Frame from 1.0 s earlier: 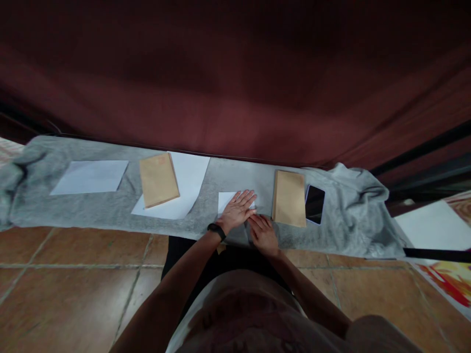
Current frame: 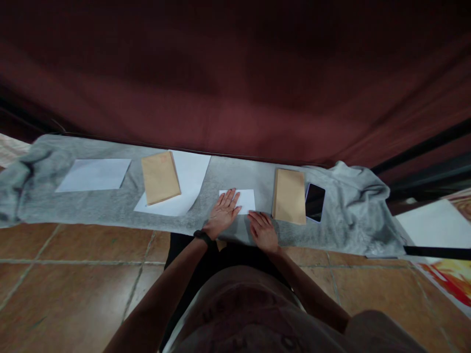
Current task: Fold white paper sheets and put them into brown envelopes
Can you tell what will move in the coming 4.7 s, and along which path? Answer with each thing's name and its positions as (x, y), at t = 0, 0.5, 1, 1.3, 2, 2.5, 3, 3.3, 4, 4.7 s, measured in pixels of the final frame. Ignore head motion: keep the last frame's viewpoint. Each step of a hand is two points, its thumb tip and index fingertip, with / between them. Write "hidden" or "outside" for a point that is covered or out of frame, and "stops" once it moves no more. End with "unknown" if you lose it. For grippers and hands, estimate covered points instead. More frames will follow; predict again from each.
left hand: (239, 208)/(239, 194) (226, 209)/(223, 193) (234, 221)/(236, 203) (233, 220)/(229, 202) (232, 217)/(226, 202) (235, 211)/(234, 196) (229, 208)/(222, 194) (232, 209)/(228, 195) (229, 207)/(224, 195) (224, 207)/(221, 194)
right hand: (252, 226)/(246, 218) (253, 224)/(246, 216) (232, 216)/(230, 202) (236, 218)/(238, 202) (245, 215)/(249, 201) (238, 209)/(239, 195) (244, 207)/(248, 193) (243, 207)/(246, 194) (242, 210)/(246, 196) (239, 218)/(244, 201)

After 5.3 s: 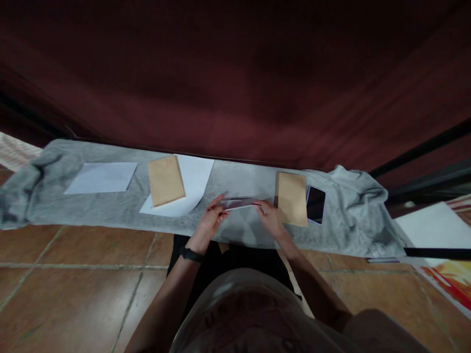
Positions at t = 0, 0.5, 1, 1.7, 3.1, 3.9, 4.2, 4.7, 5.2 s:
left hand: (225, 208)/(227, 198) (228, 209)/(227, 217) (226, 207)/(225, 204) (248, 220)/(243, 201) (241, 209)/(242, 195) (240, 206)/(234, 192) stops
right hand: (256, 207)/(250, 203) (254, 195)/(253, 188) (242, 210)/(240, 200) (245, 217)/(244, 204) (242, 206)/(243, 195) (249, 211)/(254, 198) (250, 217)/(255, 203) (252, 225)/(254, 212) (253, 223)/(254, 211)

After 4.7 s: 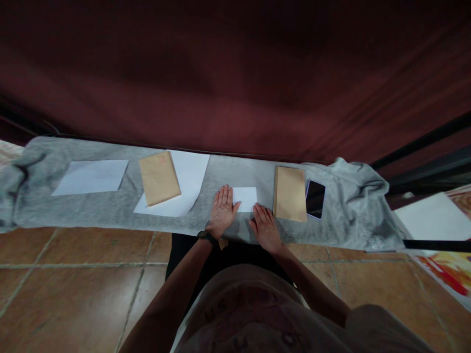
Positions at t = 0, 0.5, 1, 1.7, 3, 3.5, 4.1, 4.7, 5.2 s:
folded white paper sheet: (241, 199) (242, 200) (239, 200) (234, 202) (230, 201) (226, 206) stops
left hand: (238, 203)/(231, 189) (238, 203)/(231, 189) (239, 213)/(237, 198) (241, 213)/(235, 198) (234, 210)/(228, 195) (238, 217)/(238, 203) (184, 189)/(176, 178) (154, 193)/(129, 187) (168, 204)/(162, 207)
right hand: (251, 222)/(252, 208) (251, 220)/(252, 207) (250, 207)/(252, 195) (249, 208)/(255, 194) (240, 208)/(244, 194) (240, 207)/(248, 192) (241, 207)/(248, 193) (241, 208)/(246, 194) (241, 207)/(244, 195)

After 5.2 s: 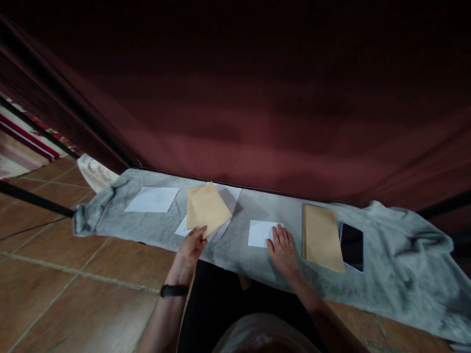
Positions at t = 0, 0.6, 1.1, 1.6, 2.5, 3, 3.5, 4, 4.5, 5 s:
folded white paper sheet: (265, 234) (290, 230) (290, 230) (290, 230) (290, 230) (290, 230) (290, 230) (279, 233) (286, 232) (299, 242)
brown envelope: (208, 209) (245, 231) (254, 235) (257, 249) (259, 264) (261, 265) (257, 260) (237, 254) stops
left hand: (208, 228)/(203, 230) (256, 248)/(251, 252) (271, 265)/(266, 245) (263, 265)/(269, 238) (261, 278)/(270, 252) (260, 284)/(270, 253) (258, 273)/(261, 245) (241, 265)/(235, 238) stops
right hand: (270, 241)/(273, 229) (266, 243)/(261, 241) (275, 243)/(270, 244) (283, 252)/(278, 251) unknown

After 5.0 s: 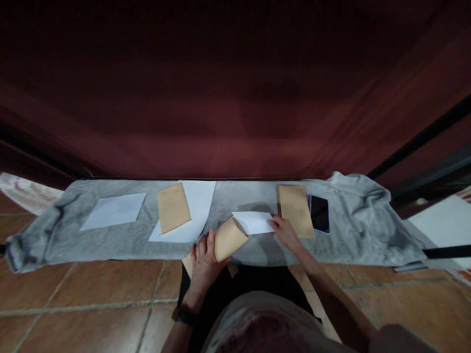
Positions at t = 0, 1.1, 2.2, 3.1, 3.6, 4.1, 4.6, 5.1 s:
brown envelope: (217, 245) (228, 244) (239, 210) stops
left hand: (224, 256)/(211, 231) (240, 255)/(234, 225) (235, 230)/(220, 219) (236, 228)/(235, 224) (239, 216)/(238, 205) (250, 207)/(250, 196) (253, 226)/(255, 214) (246, 239)/(254, 230)
right hand: (268, 221)/(268, 225) (254, 237)/(250, 241) (256, 227)/(254, 224) (263, 228)/(258, 221) (260, 231)/(252, 227) (258, 231)/(252, 229) (260, 230)/(253, 230) (260, 227)/(252, 225)

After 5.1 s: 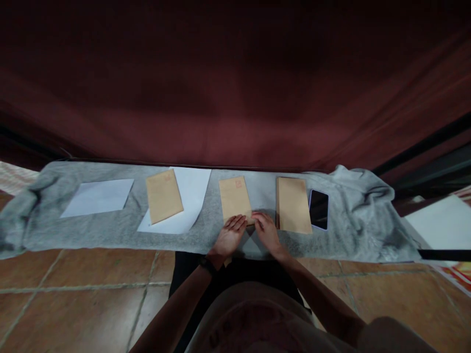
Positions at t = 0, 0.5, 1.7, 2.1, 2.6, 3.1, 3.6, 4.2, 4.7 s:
right hand: (256, 221)/(249, 219) (240, 211)/(237, 200) (237, 212)/(233, 202) (233, 199)/(230, 189) (223, 211)/(218, 203) (236, 200)/(234, 191) (242, 214)/(237, 205) (248, 227)/(243, 225) (242, 237)/(237, 227)

